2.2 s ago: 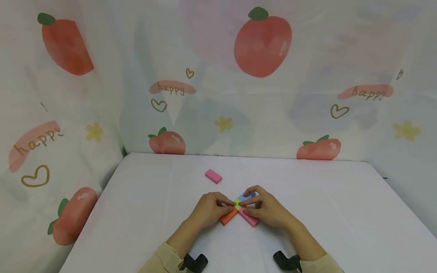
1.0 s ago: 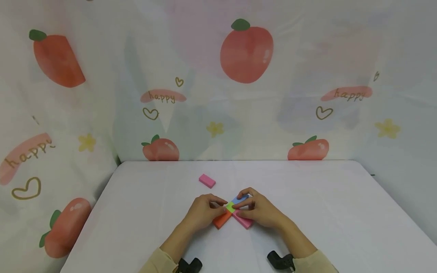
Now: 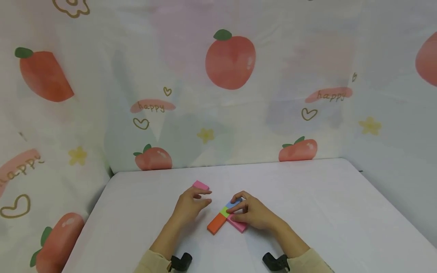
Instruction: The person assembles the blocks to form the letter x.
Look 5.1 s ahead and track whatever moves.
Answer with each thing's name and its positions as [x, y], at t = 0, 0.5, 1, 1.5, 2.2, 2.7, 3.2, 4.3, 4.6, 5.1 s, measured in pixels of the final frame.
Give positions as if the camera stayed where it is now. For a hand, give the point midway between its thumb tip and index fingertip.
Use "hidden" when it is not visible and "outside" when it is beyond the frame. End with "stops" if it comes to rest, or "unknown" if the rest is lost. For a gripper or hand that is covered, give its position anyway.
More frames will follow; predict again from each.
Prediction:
left hand: [219, 196] [214, 191] [212, 186] [211, 185] [212, 185] [212, 186] [212, 186] [213, 188] stops

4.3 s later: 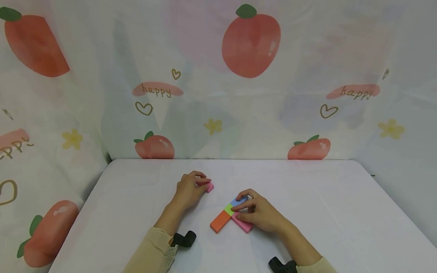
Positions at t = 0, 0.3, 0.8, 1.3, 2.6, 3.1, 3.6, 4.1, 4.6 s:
pink rectangular block: [208, 186] [207, 186] [208, 187] [210, 189] [212, 192] [213, 192] [213, 194] stops
left hand: [218, 183] [219, 183] [219, 184] [221, 186] [223, 190] [224, 190] [224, 191] stops

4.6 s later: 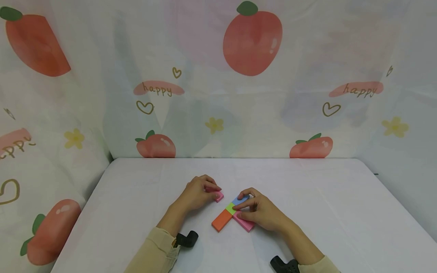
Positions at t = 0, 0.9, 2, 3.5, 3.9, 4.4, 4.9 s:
left hand: [228, 192] [229, 193] [230, 195] [233, 198] stops

